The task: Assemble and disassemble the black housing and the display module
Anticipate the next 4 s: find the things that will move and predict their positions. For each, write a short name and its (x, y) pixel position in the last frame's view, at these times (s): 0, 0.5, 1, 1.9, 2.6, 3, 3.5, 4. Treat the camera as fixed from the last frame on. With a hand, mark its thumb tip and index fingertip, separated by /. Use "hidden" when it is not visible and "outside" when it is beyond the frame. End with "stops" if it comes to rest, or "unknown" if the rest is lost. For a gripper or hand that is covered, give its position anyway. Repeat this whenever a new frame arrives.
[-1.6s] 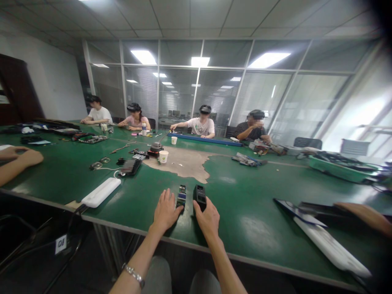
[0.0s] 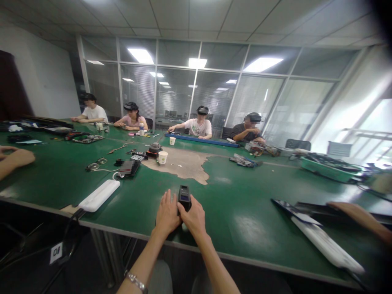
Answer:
black plastic housing: (184, 198) (184, 199) (185, 198) (185, 197) (190, 188) (198, 198) stops
right hand: (182, 203)/(188, 197) (195, 205)/(195, 200) (183, 204)/(193, 195) (182, 202)/(189, 194) (188, 194)/(195, 187) (196, 202)/(202, 195) (194, 205)/(206, 198) (195, 206)/(205, 199)

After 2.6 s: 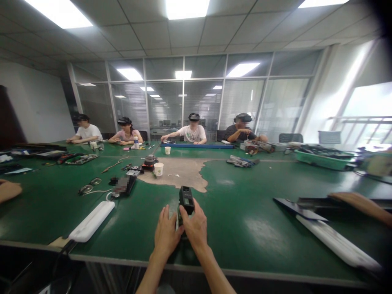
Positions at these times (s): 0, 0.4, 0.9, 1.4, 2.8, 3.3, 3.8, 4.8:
black plastic housing: (186, 200) (197, 209) (196, 211) (197, 211) (182, 210) (183, 210) (187, 197) (196, 212)
right hand: (185, 207)/(191, 197) (195, 214)/(200, 206) (194, 218)/(205, 208) (194, 218)/(205, 209) (179, 216)/(186, 210) (179, 216)/(186, 209) (185, 203)/(188, 197) (193, 220)/(206, 209)

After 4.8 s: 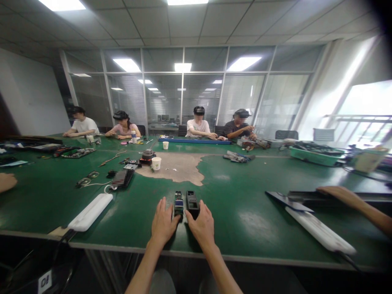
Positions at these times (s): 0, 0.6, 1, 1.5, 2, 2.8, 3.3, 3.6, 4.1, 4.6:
black plastic housing: (192, 204) (193, 202) (184, 193) (178, 197) (178, 203) (182, 192) (192, 203) (193, 204) (193, 205) (185, 194)
left hand: (179, 215)/(173, 204) (178, 216)/(173, 204) (178, 216)/(172, 204) (174, 217)/(172, 203) (171, 214)/(167, 198) (179, 217)/(168, 201) (180, 216)/(172, 206) stops
right hand: (189, 211)/(201, 201) (190, 207)/(195, 201) (182, 198)/(187, 192) (175, 200)/(181, 201) (175, 211)/(181, 203) (180, 198)/(184, 192) (190, 208)/(195, 201) (190, 211)/(198, 201) (190, 211)/(198, 203) (184, 200)/(187, 195)

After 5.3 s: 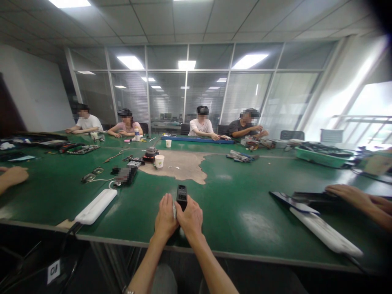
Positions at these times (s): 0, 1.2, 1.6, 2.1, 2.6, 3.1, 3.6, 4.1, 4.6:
black plastic housing: (182, 197) (185, 188) (201, 197) (201, 202) (201, 203) (201, 202) (187, 193) (182, 196) (181, 199)
left hand: (176, 209)/(171, 196) (182, 215)/(172, 199) (182, 214)/(174, 202) (182, 214)/(174, 203) (183, 214)/(172, 199) (183, 214)/(171, 199) (182, 214)/(172, 198) (177, 213)/(171, 196) (176, 211)/(171, 197)
right hand: (179, 202)/(184, 200) (183, 193)/(188, 189) (200, 202)/(205, 195) (200, 207)/(207, 201) (197, 208)/(211, 199) (199, 206)/(204, 201) (185, 195)/(188, 194) (179, 200)/(184, 200) (178, 203)/(185, 202)

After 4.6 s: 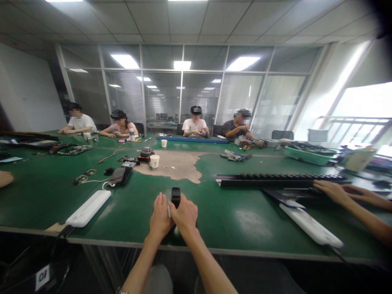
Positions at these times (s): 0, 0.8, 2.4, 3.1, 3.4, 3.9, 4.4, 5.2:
black plastic housing: (176, 198) (177, 196) (199, 201) (192, 192) (180, 193) (176, 196) stops
left hand: (171, 211)/(166, 196) (172, 212)/(167, 198) (180, 212)/(168, 199) (179, 213)/(168, 199) (176, 213)/(167, 198) (173, 214)/(165, 196) (169, 210)/(163, 193) (170, 209)/(164, 195)
right hand: (173, 203)/(180, 201) (175, 201)/(178, 196) (196, 207)/(203, 198) (191, 197)/(193, 190) (178, 197)/(181, 193) (173, 200)/(178, 197) (172, 207)/(180, 197) (174, 203)/(179, 195)

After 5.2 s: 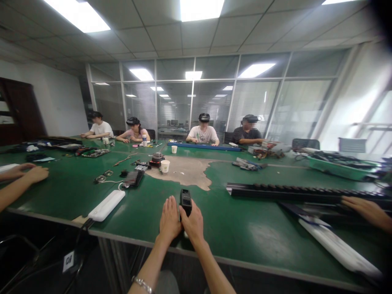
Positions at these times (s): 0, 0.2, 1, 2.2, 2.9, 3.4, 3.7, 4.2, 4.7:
black plastic housing: (186, 203) (189, 197) hidden (192, 197) (185, 199) (184, 205) (184, 204) (192, 190) (197, 203)
left hand: (179, 213)/(173, 198) (185, 216)/(174, 199) (187, 215)/(175, 201) (186, 215)/(178, 205) (180, 218)/(176, 200) (177, 212)/(170, 195) (178, 211)/(169, 194) (186, 216)/(170, 194) (187, 215)/(171, 195)

